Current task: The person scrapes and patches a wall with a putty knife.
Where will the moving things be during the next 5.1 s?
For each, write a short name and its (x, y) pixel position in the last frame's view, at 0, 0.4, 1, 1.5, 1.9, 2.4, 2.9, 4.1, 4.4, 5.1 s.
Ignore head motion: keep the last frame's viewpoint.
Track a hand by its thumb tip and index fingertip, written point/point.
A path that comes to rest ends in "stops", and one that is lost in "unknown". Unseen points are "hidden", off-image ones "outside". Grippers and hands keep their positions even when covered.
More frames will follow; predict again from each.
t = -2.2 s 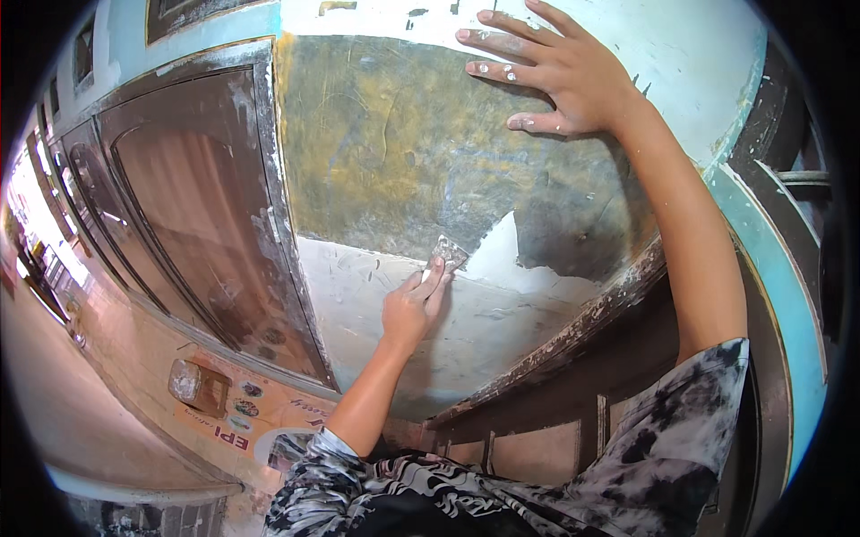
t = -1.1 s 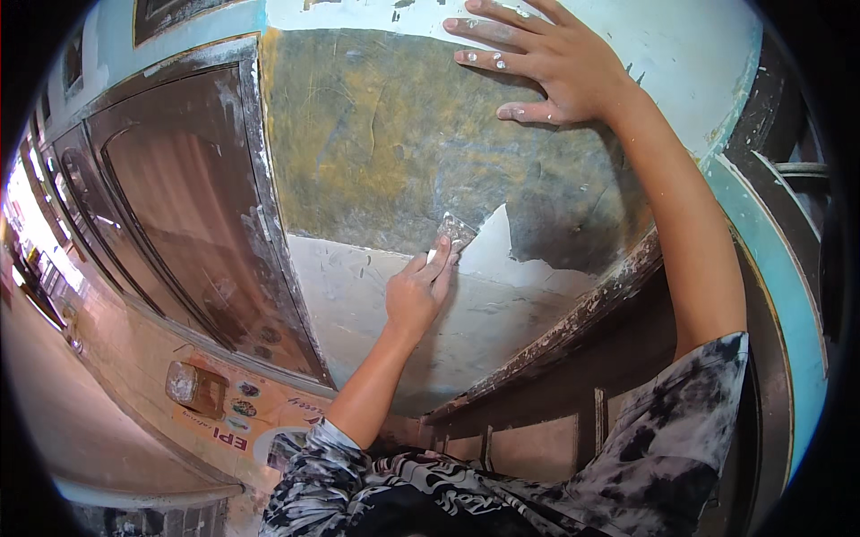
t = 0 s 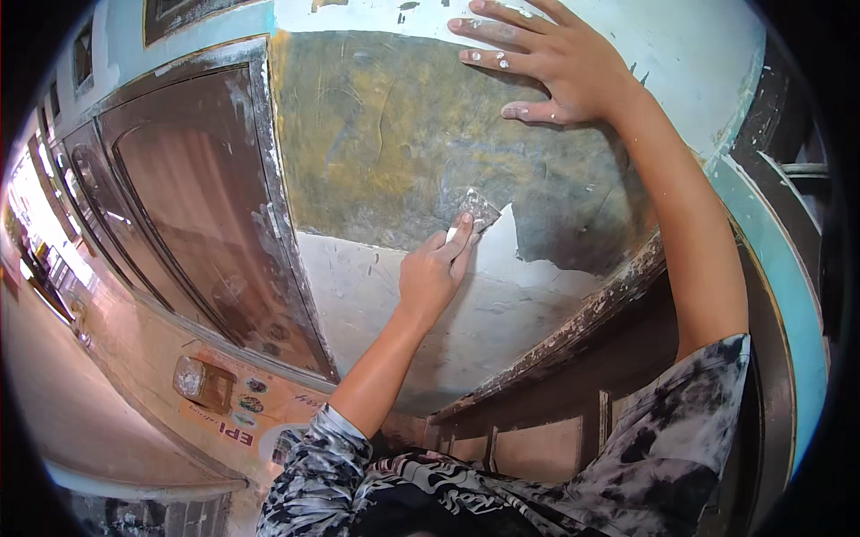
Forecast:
metal putty knife with yellow handle: (470, 219) (478, 212) (438, 263) (442, 272) (438, 273) (443, 265) (445, 261) (455, 246) (460, 236) (477, 215)
left hand: (468, 244)/(468, 214) (474, 238)/(476, 206) (441, 283)/(438, 259) (444, 290)/(441, 267) (443, 291)/(438, 268) (448, 285)/(445, 262) (449, 281)/(444, 257) (460, 267)/(455, 243) (464, 258)/(460, 232) (478, 239)/(476, 210)

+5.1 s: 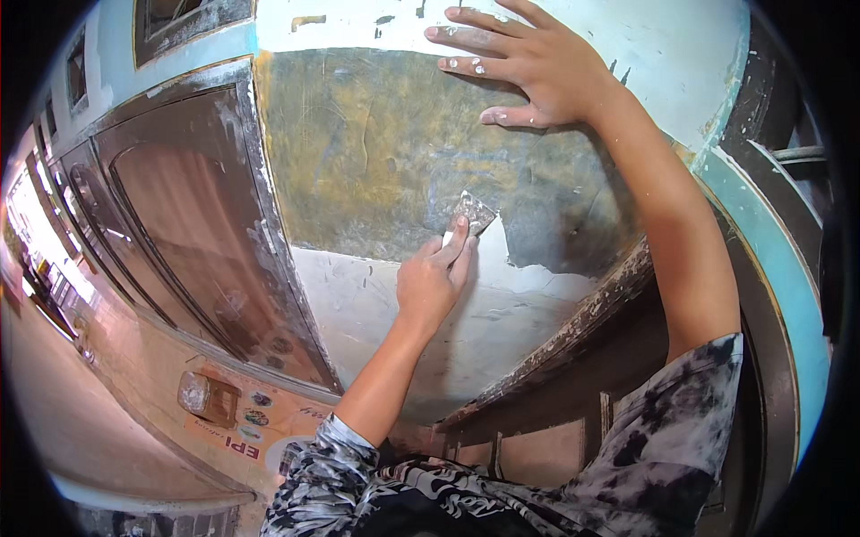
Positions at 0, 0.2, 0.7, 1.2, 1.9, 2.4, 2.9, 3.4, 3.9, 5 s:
metal putty knife with yellow handle: (468, 222) (470, 216) (433, 278) (436, 279) (441, 267) (441, 266) (449, 251) (462, 230) (461, 212) (379, 242)
left hand: (470, 245)/(466, 217) (468, 242)/(464, 213) (435, 296)/(429, 274) (438, 297)/(433, 276) (443, 287)/(440, 264) (444, 286)/(440, 262) (451, 271)/(447, 244) (463, 254)/(459, 225) (465, 228)/(442, 186) (384, 256)/(352, 220)

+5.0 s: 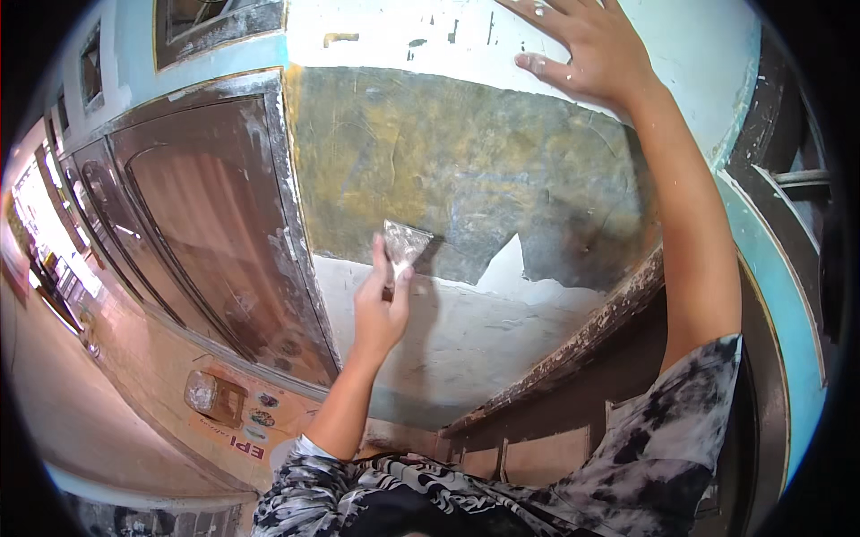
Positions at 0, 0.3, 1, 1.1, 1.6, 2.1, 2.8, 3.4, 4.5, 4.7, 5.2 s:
metal putty knife with yellow handle: (400, 255) (412, 74) (695, 31) (682, 31) (678, 7) (698, 6) (692, 171) (679, 203) (676, 198) (676, 195) (684, 191)
left hand: (404, 269)/(375, 233) (417, 54)/(424, 66) (447, 2)/outside (442, 6)/outside outside (448, 1)/outside (442, 5)/outside outside (562, 74)/(569, 25) (562, 73)/(571, 23) (556, 67)/(569, 20)
right hand: (525, 57)/outside (523, 38)/(514, 1) (686, 42)/(687, 9) (682, 51)/(683, 20) (679, 9)/outside (686, 6)/outside (683, 192)/(692, 159) (672, 225)/(681, 194) (668, 223)/(675, 195) (668, 218)/(674, 192) (671, 212)/(681, 187)

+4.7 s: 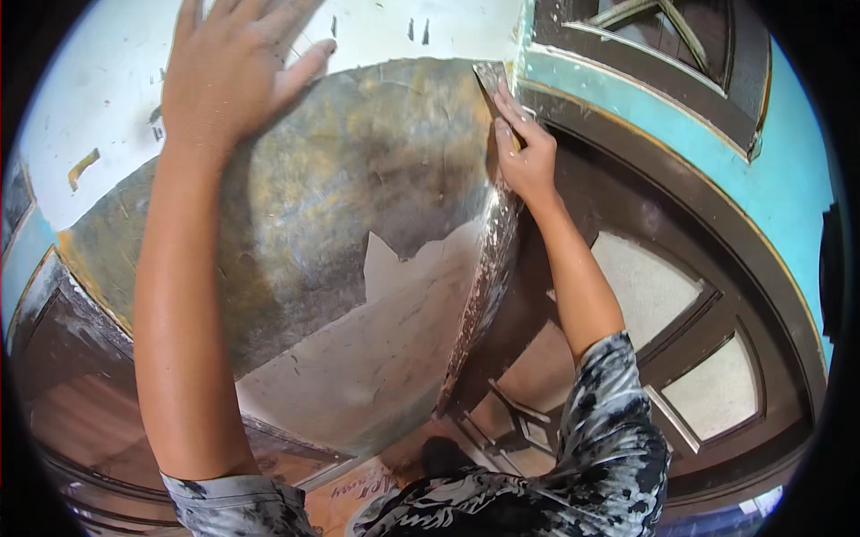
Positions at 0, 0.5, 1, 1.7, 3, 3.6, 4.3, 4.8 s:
metal putty knife with yellow handle: (500, 97) (507, 88) (502, 88) (510, 94) (498, 84) (496, 73) (495, 60) (500, 59)
right hand: (503, 123)/(496, 96) (504, 115)/(501, 87) (497, 118)/(496, 88) (509, 127)/(504, 97) (491, 112)/(495, 83) (486, 100)/(492, 75) (490, 73)/(493, 57) (490, 76)/(496, 58)

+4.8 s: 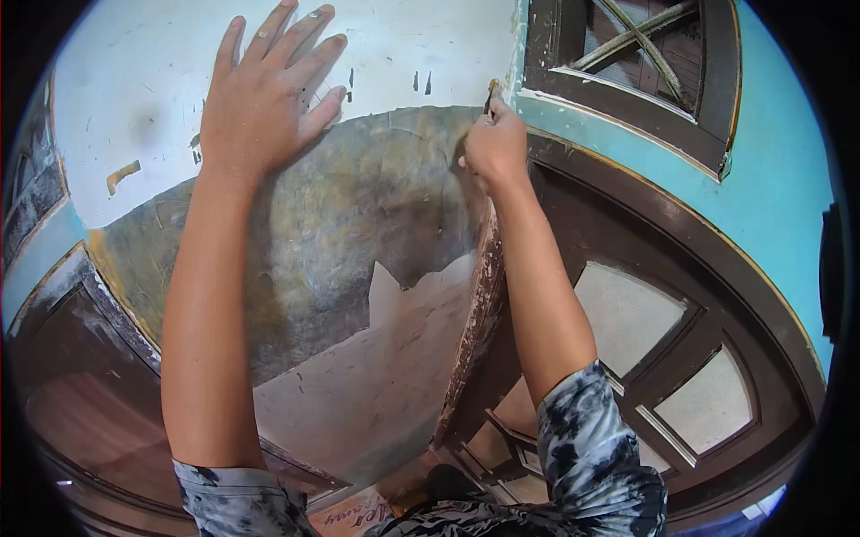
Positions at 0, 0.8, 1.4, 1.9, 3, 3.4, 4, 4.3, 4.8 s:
metal putty knife with yellow handle: (492, 103) (495, 94) (498, 109) (504, 104) (498, 102) (495, 91) (497, 86) (504, 96) (521, 87)
right hand: (482, 120)/(489, 101) (489, 118)/(490, 101) (498, 135)/(500, 107) (508, 130)/(504, 106) (491, 120)/(491, 105) (490, 105)/(492, 91) (496, 95)/(486, 91) (508, 87)/(499, 85) (514, 71)/(510, 69)

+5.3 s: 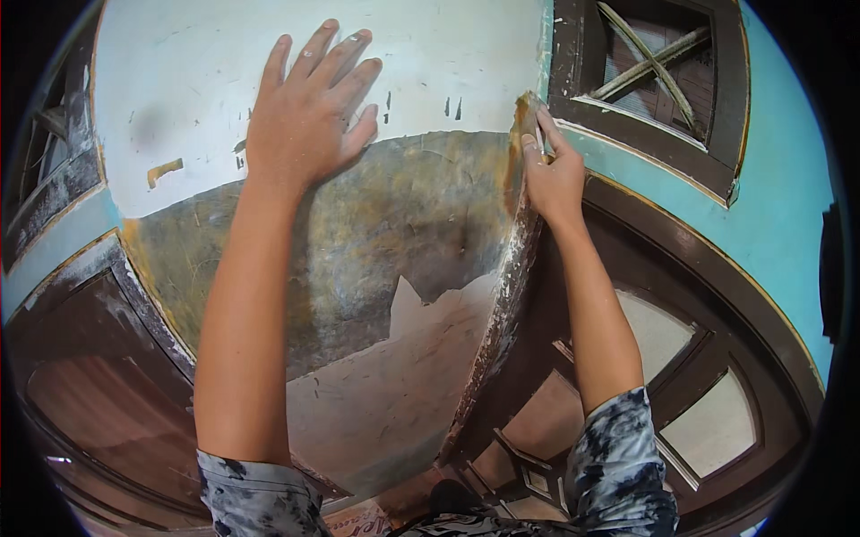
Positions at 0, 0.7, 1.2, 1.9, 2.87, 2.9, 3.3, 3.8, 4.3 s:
metal putty knife with yellow handle: (536, 124) (526, 124) (520, 128) (525, 121) (524, 118) (524, 117) (527, 112) (526, 107) (521, 117)
right hand: (533, 137)/(539, 113) (520, 142)/(522, 119) (516, 144)/(517, 120) (520, 139)/(518, 118) (523, 130)/(519, 112) stops

